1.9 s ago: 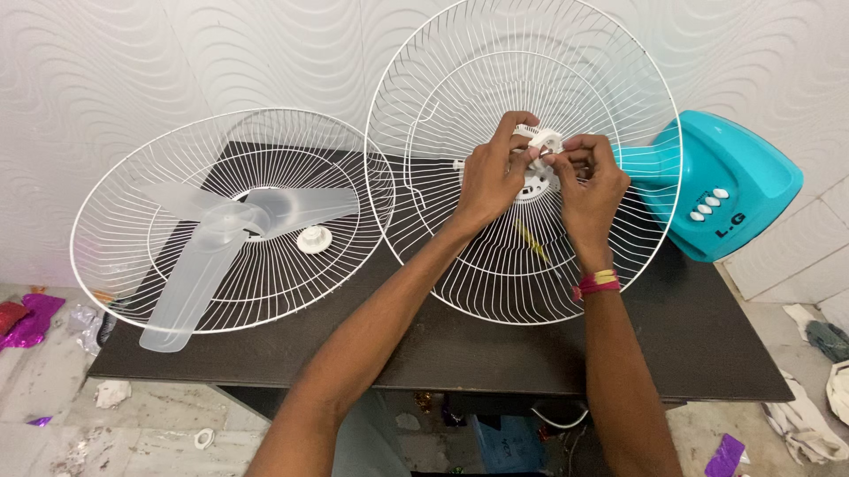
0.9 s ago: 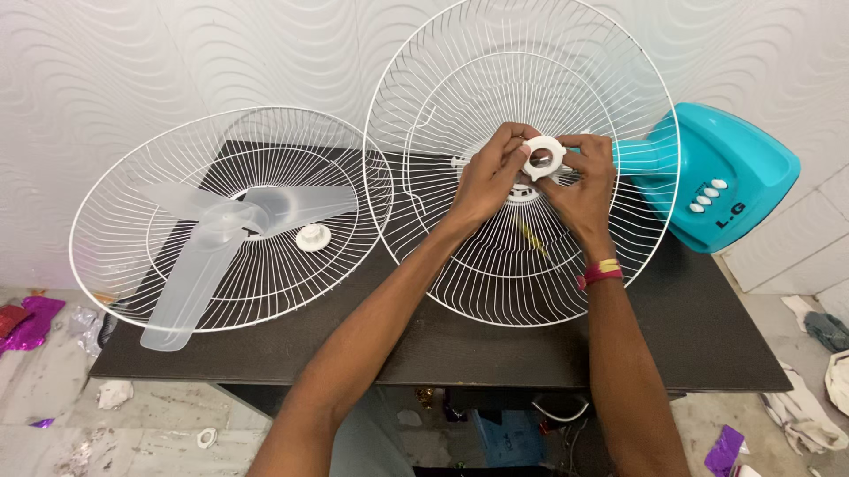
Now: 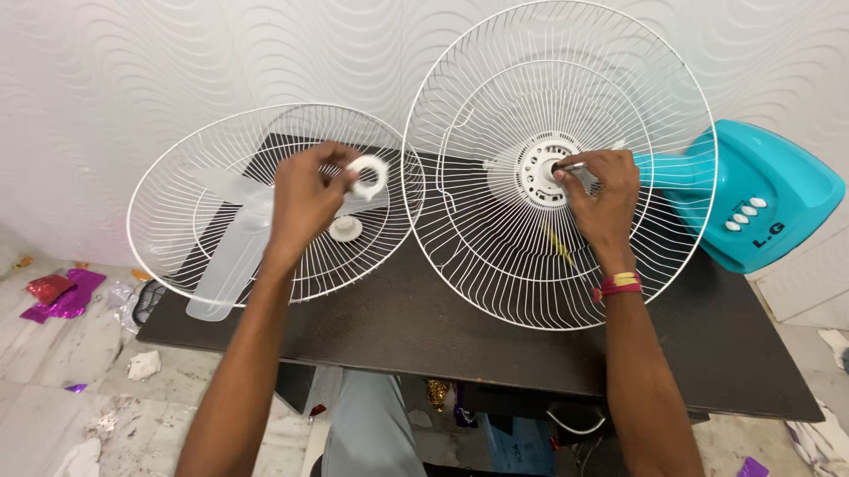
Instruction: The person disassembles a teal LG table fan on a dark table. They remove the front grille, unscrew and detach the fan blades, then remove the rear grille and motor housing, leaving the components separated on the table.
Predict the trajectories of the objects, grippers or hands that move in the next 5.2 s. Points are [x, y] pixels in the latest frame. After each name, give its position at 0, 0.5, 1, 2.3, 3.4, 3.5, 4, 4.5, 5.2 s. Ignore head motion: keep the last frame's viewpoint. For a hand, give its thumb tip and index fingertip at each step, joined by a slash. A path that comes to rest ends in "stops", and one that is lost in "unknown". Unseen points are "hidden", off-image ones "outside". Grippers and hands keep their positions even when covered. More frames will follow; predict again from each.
white plastic ring nut: [367, 176] [329, 251] hidden [323, 264] stops
white wire rear grille with perforated hub: [556, 167] [556, 167] [556, 167] [549, 172] [565, 208] [565, 210] [533, 179] [398, 116] [235, 147]
left hand: [355, 173]/[357, 156] [321, 243]/[318, 232] [367, 212]/[370, 206] [408, 212]/[441, 221] [409, 227]/[445, 241] [407, 227]/[444, 241] [364, 224]/[411, 232] [266, 222]/[314, 211] [148, 242]/[194, 242]
right hand: [556, 175]/[563, 169] [550, 177]/[559, 170] [551, 180]/[559, 171] [570, 171]/[562, 161] [559, 213]/[591, 164] [556, 215]/[591, 163] [596, 177]/[625, 158] [606, 163]/[621, 169] [515, 216]/[524, 203]

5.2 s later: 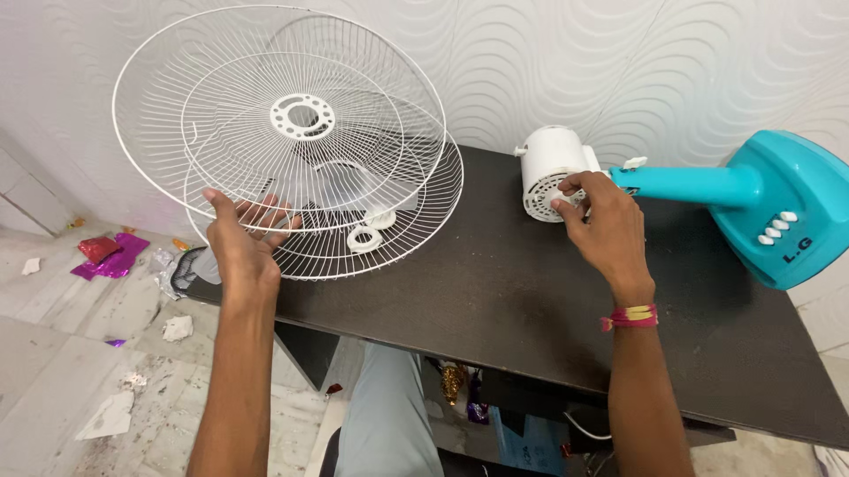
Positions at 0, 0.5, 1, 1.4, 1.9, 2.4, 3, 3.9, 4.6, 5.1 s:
white wire rear grille with perforated hub: [292, 115] [295, 139] [315, 150] [325, 158] [332, 156] stops
teal LG fan body with white motor: [710, 187] [710, 187] [710, 187] [710, 187] [710, 187] [710, 187] [743, 174] [729, 191] [725, 202] [724, 208]
left hand: [210, 194]/[245, 201] [259, 192]/[225, 197] [253, 210]/[189, 189] [248, 194]/[155, 188] [264, 208]/[214, 195] [497, 251]/[497, 231] [511, 257]/[516, 230] [505, 246]/[516, 184] [506, 259]/[521, 180] [506, 256]/[522, 180]
right hand: [556, 204]/[566, 192] [559, 208]/[571, 195] [566, 209]/[582, 191] [567, 214]/[589, 185] [566, 220]/[598, 178] [567, 222]/[591, 201] [561, 218]/[577, 228] [551, 246]/[565, 258] [568, 232]/[589, 197] [560, 231]/[582, 208]

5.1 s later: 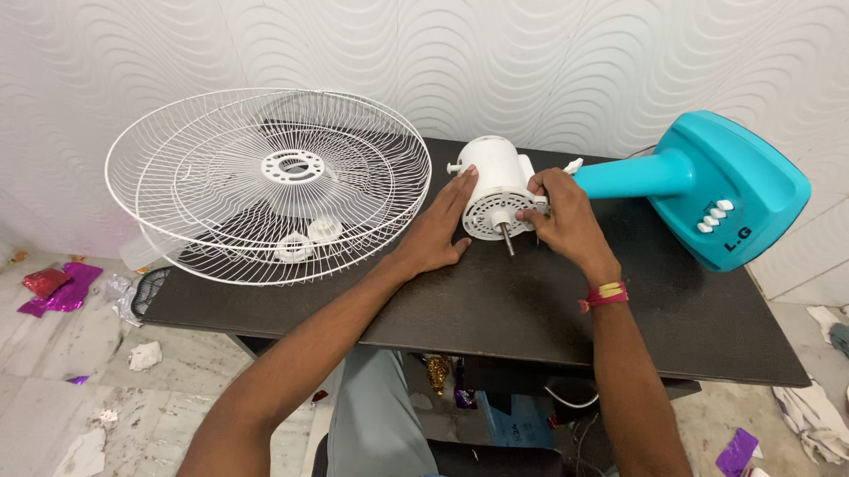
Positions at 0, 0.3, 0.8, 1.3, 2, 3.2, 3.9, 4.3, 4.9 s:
left hand: [468, 247]/[474, 171] [468, 246]/[474, 172] [469, 246]/[473, 170] [461, 238]/[473, 171] stops
right hand: [515, 216]/[533, 192] [516, 216]/[535, 192] [485, 222]/[492, 190] [487, 219]/[490, 193] [489, 217]/[471, 182] [557, 202]/[567, 203] [549, 222]/[540, 235] [557, 201]/[559, 227] [609, 197]/[598, 202]

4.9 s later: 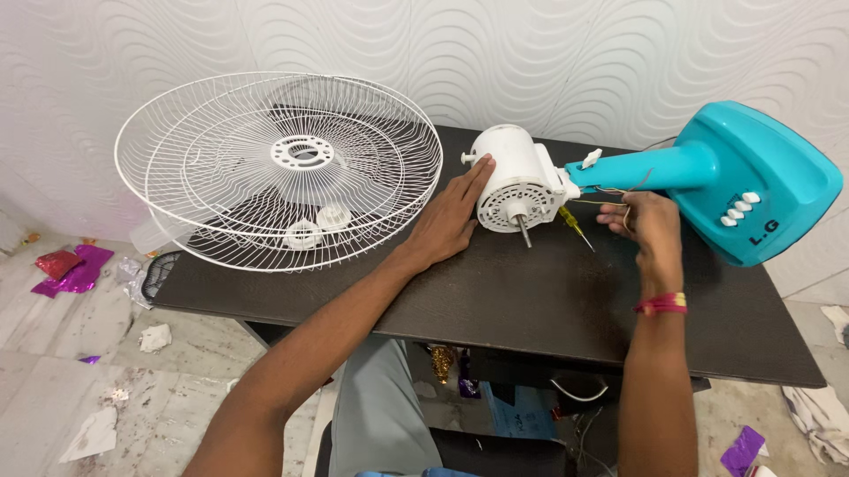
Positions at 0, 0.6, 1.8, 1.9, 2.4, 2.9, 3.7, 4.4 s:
teal LG fan body with white motor: [667, 170] [670, 169] [670, 167] [669, 166] [670, 168] [672, 168] [692, 160] [687, 160]
left hand: [471, 227]/[489, 160] [471, 224]/[489, 159] [471, 226]/[491, 160] [471, 225]/[490, 159] [472, 227]/[489, 160] [471, 224]/[490, 159] [526, 231]/[513, 149] [539, 225]/[502, 134]
right hand: [628, 192]/[616, 196] [619, 189]/[607, 193] [657, 196]/[641, 195] [657, 188]/[633, 188] [545, 189]/[570, 169] [546, 200]/[563, 206] [611, 171]/[597, 188] [585, 191]/[594, 172]

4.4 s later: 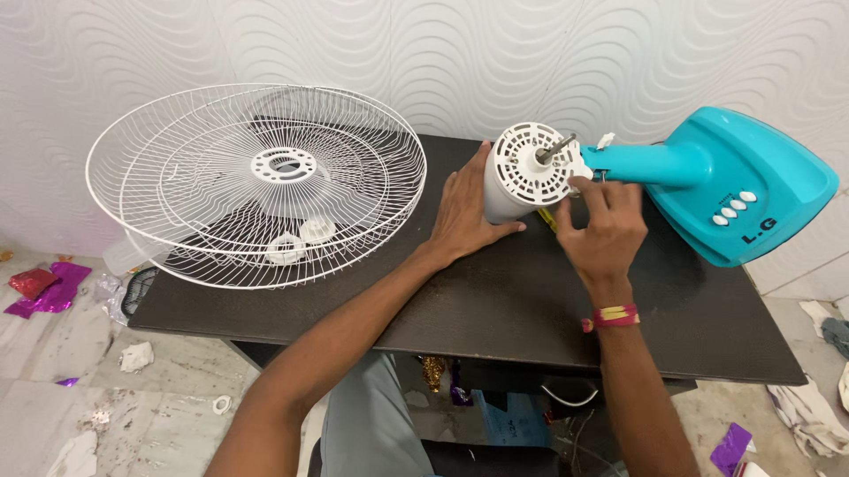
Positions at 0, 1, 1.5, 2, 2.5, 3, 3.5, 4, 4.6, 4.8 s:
teal LG fan body with white motor: [663, 166] [665, 164] [662, 159] [661, 161] [662, 162] [661, 171] [653, 169] stops
left hand: [523, 231]/[485, 142] [517, 224]/[490, 146] [533, 232]/[489, 152] [536, 231]/[488, 150] [534, 236]/[490, 151] [508, 229]/[513, 160] [484, 217]/[503, 162] [480, 210]/[500, 159] [476, 181]/[495, 157] [479, 184]/[496, 159]
right hand: [567, 197]/[574, 178] [523, 210]/[531, 184] [526, 184]/[529, 165] [527, 169]/[533, 158] [523, 178]/[531, 163] [559, 176]/[575, 148] [507, 229]/[506, 176] [518, 231]/[492, 188] [494, 221]/[482, 191] [464, 222]/[487, 194]

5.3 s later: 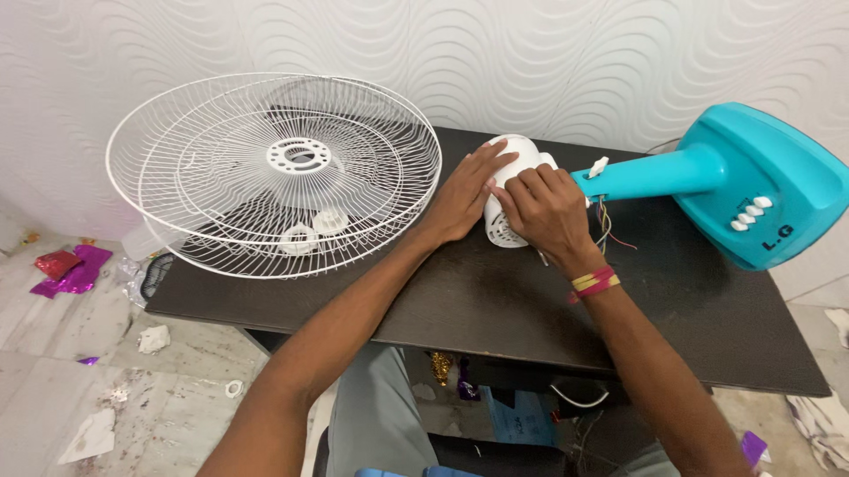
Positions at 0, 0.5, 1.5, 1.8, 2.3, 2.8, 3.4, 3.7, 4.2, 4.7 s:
left hand: [494, 177]/[514, 154] [496, 177]/[515, 154] [517, 238]/[518, 160] [504, 186]/[503, 162] [497, 185]/[503, 160] [503, 180]/[504, 166] [505, 196]/[509, 163] [503, 193]/[516, 166] [503, 190]/[517, 169] [515, 201]/[507, 174]
right hand: [495, 190]/[515, 194] [502, 178]/[518, 189] [556, 194]/[562, 207] [565, 194]/[571, 212] [563, 187]/[573, 211] [556, 187]/[571, 209] [625, 188]/[610, 221] [622, 191]/[606, 223] [622, 192]/[607, 221] [601, 193]/[588, 224]

